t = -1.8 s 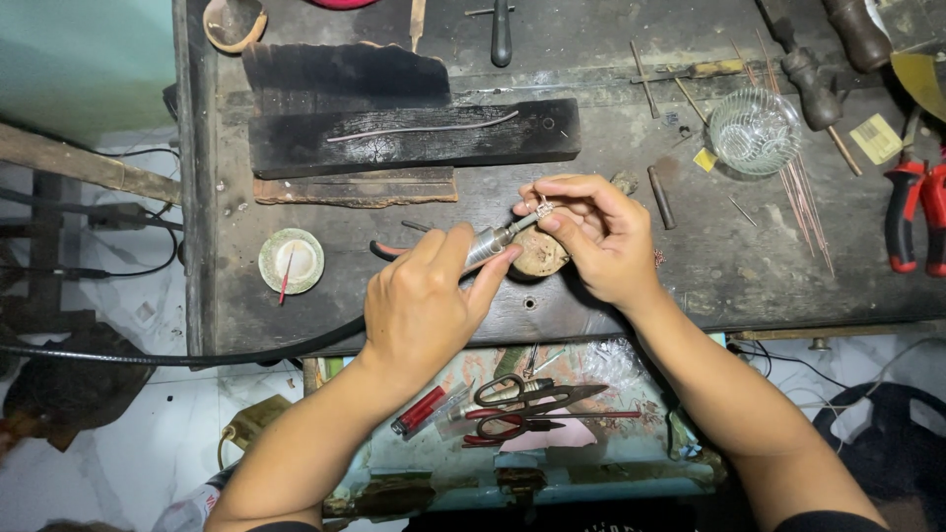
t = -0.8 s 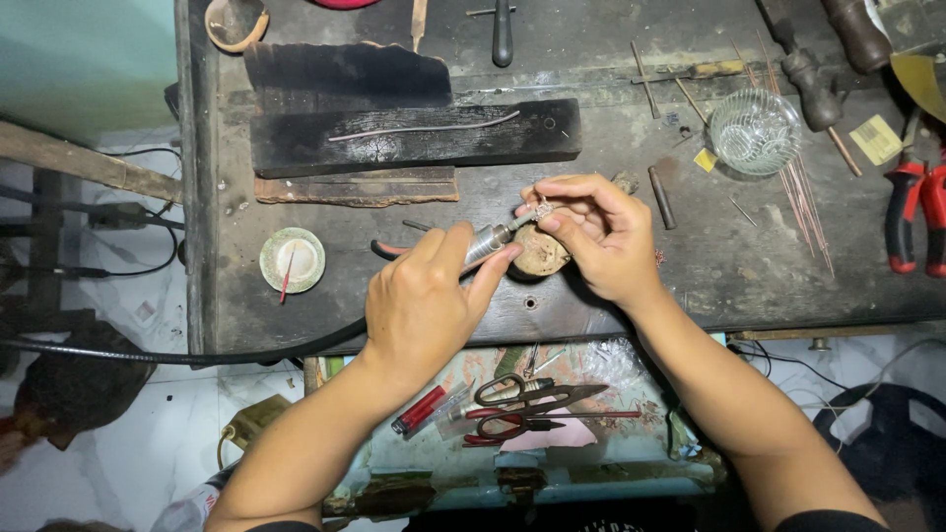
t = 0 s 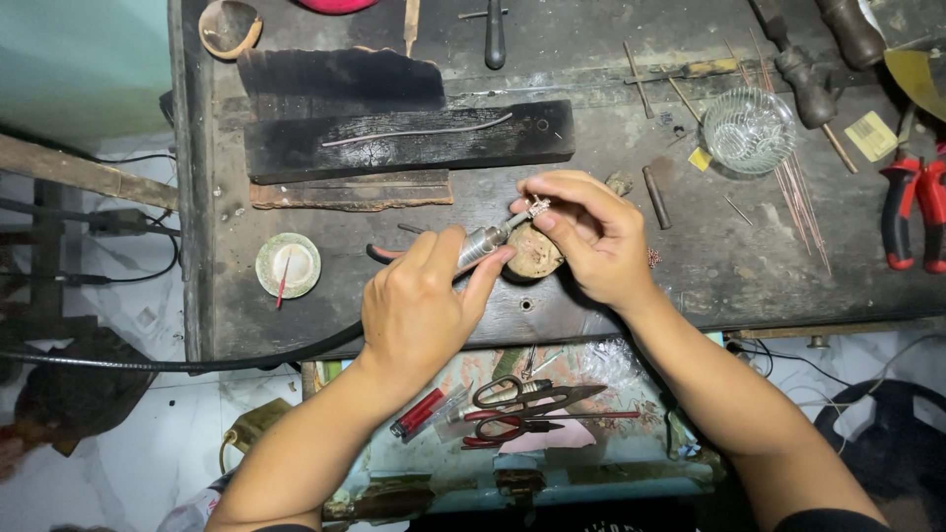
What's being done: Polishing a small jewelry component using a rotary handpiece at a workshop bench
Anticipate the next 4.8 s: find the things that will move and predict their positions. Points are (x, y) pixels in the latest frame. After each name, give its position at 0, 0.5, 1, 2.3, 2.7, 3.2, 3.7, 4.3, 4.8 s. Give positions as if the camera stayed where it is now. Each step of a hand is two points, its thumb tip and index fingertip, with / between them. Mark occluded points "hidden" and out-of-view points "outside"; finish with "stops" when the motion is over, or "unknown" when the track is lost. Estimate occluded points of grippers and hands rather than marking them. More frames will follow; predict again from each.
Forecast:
right hand: (526, 216)/(525, 190) (537, 215)/(543, 194) (534, 219)/(541, 204) (533, 217)/(538, 199) stops

